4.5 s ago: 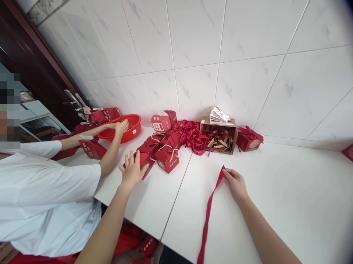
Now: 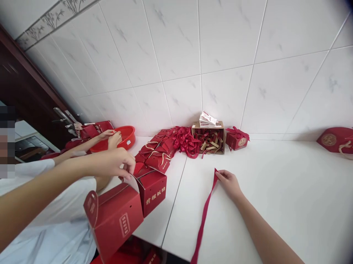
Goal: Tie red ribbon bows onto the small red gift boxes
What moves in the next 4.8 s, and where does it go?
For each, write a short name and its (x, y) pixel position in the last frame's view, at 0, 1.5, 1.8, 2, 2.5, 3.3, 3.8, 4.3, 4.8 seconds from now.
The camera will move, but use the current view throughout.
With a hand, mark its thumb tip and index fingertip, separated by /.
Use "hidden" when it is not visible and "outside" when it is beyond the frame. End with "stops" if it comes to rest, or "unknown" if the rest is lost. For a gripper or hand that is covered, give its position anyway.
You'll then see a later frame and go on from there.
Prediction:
red satin ribbon: (205, 210) hidden outside outside outside outside (229, 224) (222, 232) (224, 243)
small red gift box with rounded flaps: (115, 219) (183, 224) (208, 222) (211, 222) (213, 223) (214, 224) (209, 219) (206, 224) (201, 227)
large red gift box with gold lettering: (150, 189) (152, 176) stops
left hand: (132, 175)/(127, 176) (171, 236)/(174, 203) (200, 221)/(206, 200) (208, 220)/(217, 222) (212, 222)/(221, 226) (216, 214)/(220, 222) (201, 215)/(201, 198) (184, 209)/(184, 205) (183, 211)/(178, 201)

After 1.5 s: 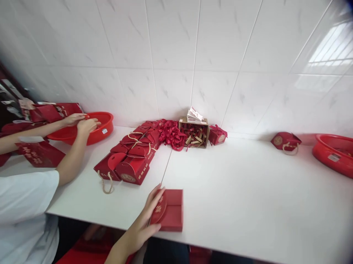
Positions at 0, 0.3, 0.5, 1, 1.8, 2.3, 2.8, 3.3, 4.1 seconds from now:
red satin ribbon: hidden (286, 262) (229, 248) (225, 244) (217, 232) (216, 198) (209, 206) (208, 218) (210, 219)
small red gift box with rounded flaps: (168, 210) (193, 203) (196, 204) (197, 205) (200, 204) (195, 200) (191, 206) (188, 208) (193, 205)
left hand: (156, 223)/(160, 191) (186, 204)/(193, 185) (193, 202)/(201, 203) (196, 204)/(204, 206) (201, 196)/(205, 202) (188, 197)/(189, 183) (172, 194)/(171, 192) (171, 196)/(165, 189) (166, 199)/(164, 209)

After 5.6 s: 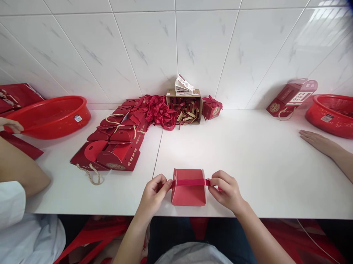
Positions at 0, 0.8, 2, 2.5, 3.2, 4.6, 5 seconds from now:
red satin ribbon: (190, 182) (195, 181) (193, 179) (193, 178) (192, 179) (194, 184) (198, 186)
small red gift box with rounded flaps: (189, 188) (190, 187) (192, 185) (192, 185) (192, 185) (195, 197) (200, 202)
left hand: (171, 179)/(163, 190) (163, 179)/(156, 192) (161, 174)/(172, 173) (171, 189)/(170, 199) (163, 185)/(162, 174) (157, 145)/(166, 142) (167, 137)/(179, 142)
right hand: (213, 181)/(211, 187) (217, 175)/(212, 181) (230, 170)/(220, 163) (226, 179)/(225, 174) (222, 177)/(223, 179) (223, 145)/(217, 149) (222, 143)/(213, 149)

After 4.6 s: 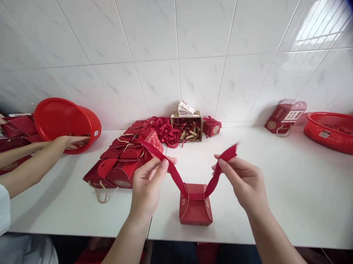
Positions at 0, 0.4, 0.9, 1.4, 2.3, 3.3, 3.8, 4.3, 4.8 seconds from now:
red satin ribbon: (195, 196) (198, 196) (197, 193) (197, 176) (188, 187) (196, 197) (195, 196) (194, 197) (192, 202)
left hand: (165, 161)/(172, 160) (173, 155)/(182, 159) (178, 157)/(185, 166) (199, 180)/(198, 187) (186, 180)/(196, 191) (138, 223)/(139, 218) (187, 195)/(179, 195) (177, 193)/(169, 207) (184, 215)/(182, 228)
right hand: (218, 162)/(214, 164) (217, 159)/(210, 165) (222, 159)/(213, 163) (199, 186)/(191, 186) (202, 184)/(188, 184) (245, 197)/(246, 207) (202, 192)/(202, 178) (213, 194)/(223, 196) (210, 187)/(207, 197)

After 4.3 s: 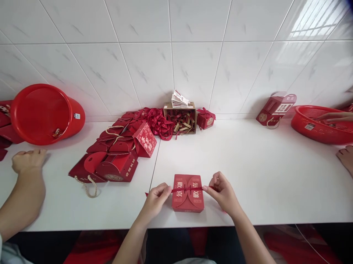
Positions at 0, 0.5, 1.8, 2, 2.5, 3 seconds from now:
left hand: (170, 185)/(163, 200) (178, 207)/(176, 219) (175, 190)/(174, 196) (176, 182)/(173, 192) (170, 182)/(168, 190) (173, 184)/(172, 184)
right hand: (206, 185)/(216, 187) (203, 179)/(201, 188) (201, 195)/(203, 198) (204, 194)/(207, 198) (210, 200)/(212, 203) (207, 193)/(206, 204)

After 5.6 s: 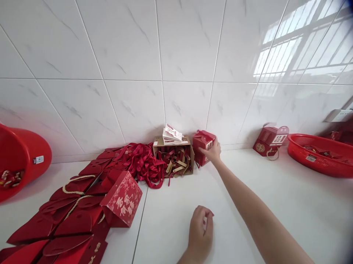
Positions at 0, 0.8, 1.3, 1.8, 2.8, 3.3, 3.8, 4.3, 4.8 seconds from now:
red satin ribbon: (203, 136) (224, 132) (215, 144) (211, 145) (221, 145) stops
small red gift box with rounded flaps: (204, 147) (222, 140) (215, 150) (212, 150) (222, 150) stops
red gift box with floral print: (122, 199) (122, 199) (122, 199) (122, 199) (122, 199) (122, 199) (177, 191) (285, 155) (285, 155)
left hand: (210, 213)/(214, 221) (208, 213)/(210, 221) (210, 217)/(211, 223) (209, 220)/(212, 225) (210, 220)/(214, 226) (215, 224)/(216, 223) unknown
right hand: (201, 144)/(217, 135) (211, 145)/(232, 143) (208, 154)/(222, 148) (206, 154)/(215, 148) (201, 153)/(200, 146) (130, 205)/(140, 157) (170, 206)/(176, 164) (248, 177)/(252, 174) (192, 193)/(200, 179)

